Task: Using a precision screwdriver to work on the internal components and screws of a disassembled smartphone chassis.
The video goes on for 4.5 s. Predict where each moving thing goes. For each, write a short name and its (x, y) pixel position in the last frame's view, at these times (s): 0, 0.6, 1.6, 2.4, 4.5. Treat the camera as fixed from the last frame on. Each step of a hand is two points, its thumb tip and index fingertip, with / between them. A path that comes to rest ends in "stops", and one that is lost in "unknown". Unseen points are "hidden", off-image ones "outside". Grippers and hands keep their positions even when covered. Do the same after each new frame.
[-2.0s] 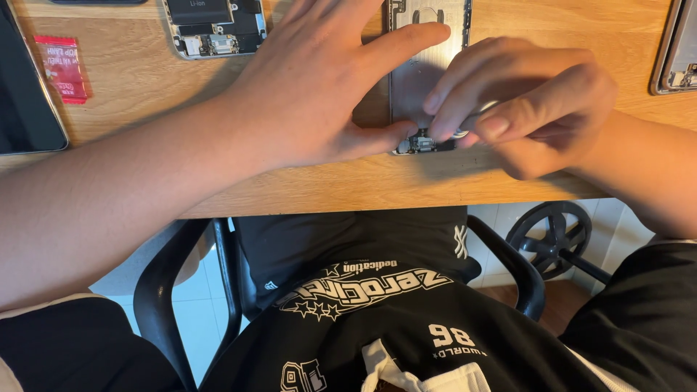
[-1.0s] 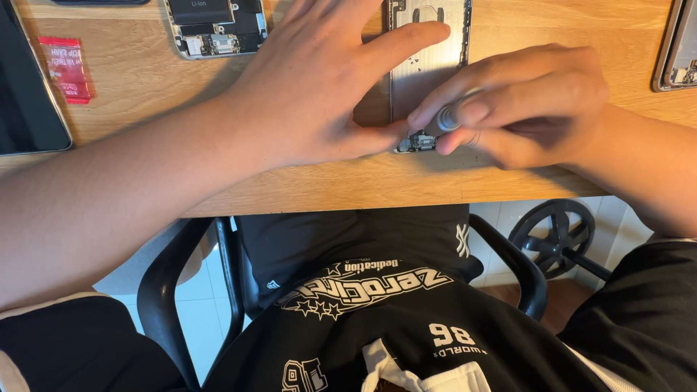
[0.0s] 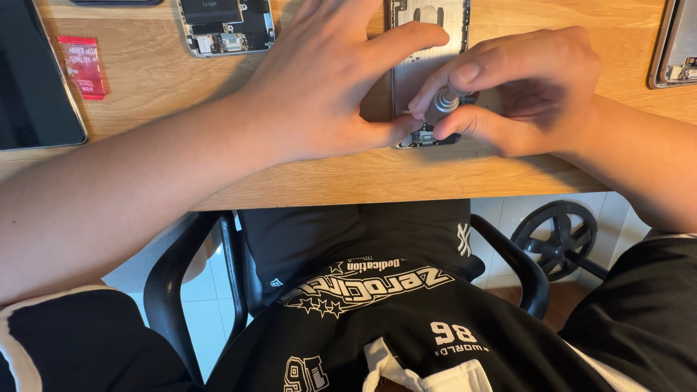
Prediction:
gray precision screwdriver: (443, 103) (441, 116) (428, 121) (429, 143) (434, 112)
left hand: (425, 125)/(439, 45) (413, 128)/(442, 34) (425, 56)/(438, 14) (417, 65)/(429, 15) (432, 72)/(434, 16)
right hand: (440, 131)/(466, 75) (450, 137)/(464, 96) (425, 155)/(449, 105) (413, 173)/(442, 148) (446, 138)/(466, 89)

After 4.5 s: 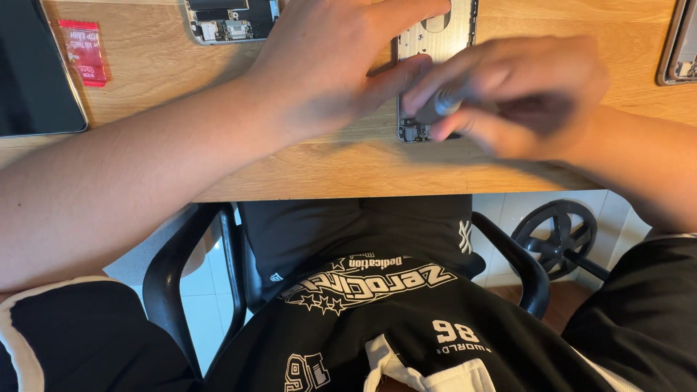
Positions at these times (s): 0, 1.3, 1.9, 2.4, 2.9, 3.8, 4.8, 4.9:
gray precision screwdriver: (441, 105) (431, 128) (428, 139) (443, 151) (439, 138) (440, 131) (436, 113) (429, 117)
left hand: (438, 66)/(441, 9) (419, 42)/(415, 49) (426, 58)/(405, 54) (421, 41)/(403, 49) (420, 89)/(461, 18) (414, 98)/(449, 43) (433, 102)/(443, 48) (430, 103)/(442, 49)
right hand: (452, 132)/(475, 80) (427, 155)/(446, 125) (426, 164)/(438, 152) (461, 170)/(450, 171) (439, 168)/(461, 150) (448, 162)/(462, 135) (432, 145)/(453, 95) (425, 149)/(446, 98)

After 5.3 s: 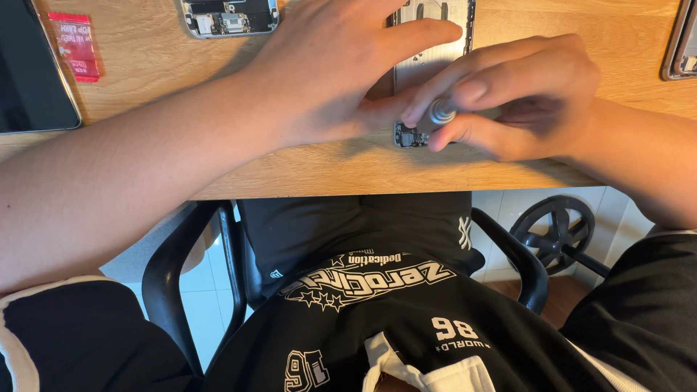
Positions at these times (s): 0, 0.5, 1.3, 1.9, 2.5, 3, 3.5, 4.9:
gray precision screwdriver: (440, 112) outside (465, 115) (449, 135) (473, 160) (465, 139) (485, 152) (465, 145)
left hand: (432, 98)/(445, 44) (439, 78)/(428, 60) (396, 156)/(408, 128) (400, 154)/(404, 129) (413, 103)/(395, 110) unknown
right hand: (441, 139)/(467, 91) (494, 23)/outside (460, 151)/(489, 114) (442, 168)/(459, 142) (484, 186)/(480, 183) (457, 161)/(489, 142) (464, 177)/(497, 163) (466, 169)/(485, 157)

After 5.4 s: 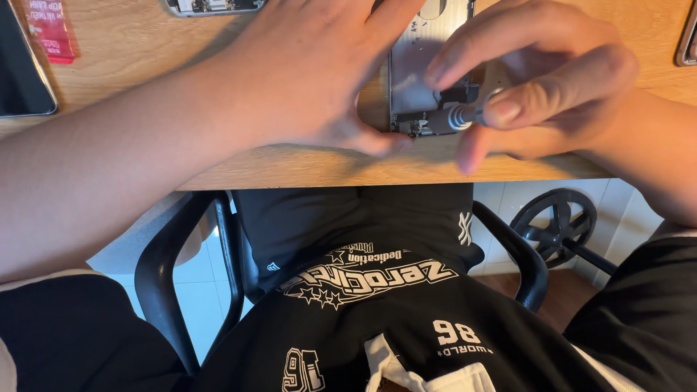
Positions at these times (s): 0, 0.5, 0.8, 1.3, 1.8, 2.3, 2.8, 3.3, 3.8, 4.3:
gray precision screwdriver: (457, 118) (478, 61) outside (466, 107) (460, 119) (468, 122) (465, 122) (448, 119) (498, 0) (447, 105)
right hand: (467, 149)/(487, 120) (461, 91)/(573, 16) (489, 14)/outside (469, 129)/(489, 112) (467, 148)/(473, 134) (469, 156)/(493, 133) (490, 124)/(493, 134) (467, 143)/(457, 127) (466, 53)/outside (444, 144)/(477, 90)

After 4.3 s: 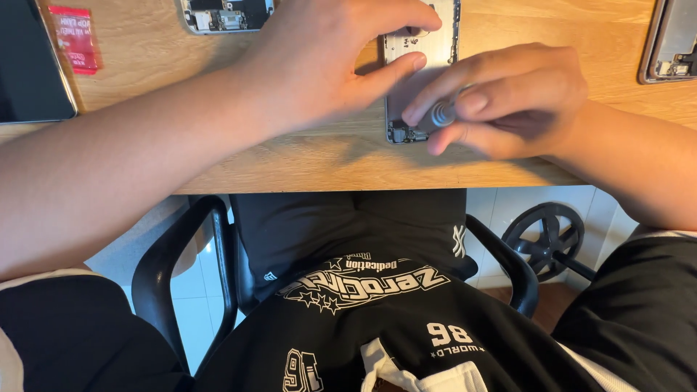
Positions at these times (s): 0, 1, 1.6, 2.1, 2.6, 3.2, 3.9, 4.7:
gray precision screwdriver: (440, 114) (453, 157) (441, 137) (441, 133) (455, 90) (478, 69) (422, 129) (441, 138)
left hand: (420, 57)/(429, 28) (412, 69)/(427, 29) (413, 70)/(425, 42) (422, 70)/(427, 34) (408, 73)/(432, 36) (429, 73)/(419, 63) (416, 65)/(427, 31) (413, 70)/(424, 24)
right hand: (438, 150)/(466, 101) (463, 185)/(457, 177) (456, 135)/(464, 139) (449, 151)/(465, 137) (453, 119)/(489, 56) (458, 90)/(550, 46) (420, 153)/(432, 127) (451, 157)/(445, 150)

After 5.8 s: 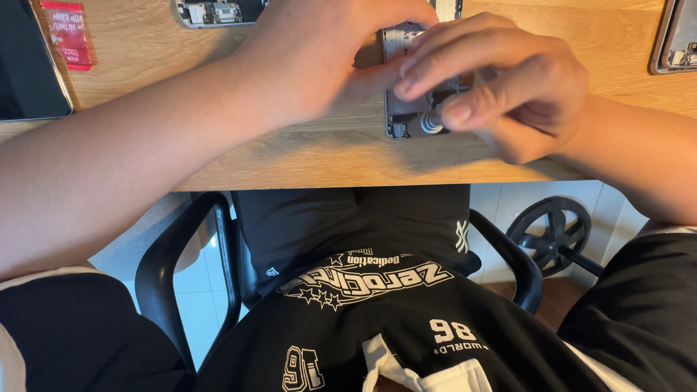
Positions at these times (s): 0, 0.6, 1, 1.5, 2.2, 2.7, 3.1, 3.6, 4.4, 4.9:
gray precision screwdriver: (432, 122) (432, 129) (426, 121) (443, 111) (468, 96) (450, 124) (455, 147) (460, 143) (447, 129) (455, 124)
left hand: (411, 62)/(427, 39) (421, 67)/(423, 21) (415, 66)/(425, 23) (418, 71)/(427, 40) (431, 94)/(441, 20) (413, 110)/(437, 24) stops
right hand: (455, 117)/(450, 117) (457, 108)/(451, 135) (446, 140)/(438, 117) unknown

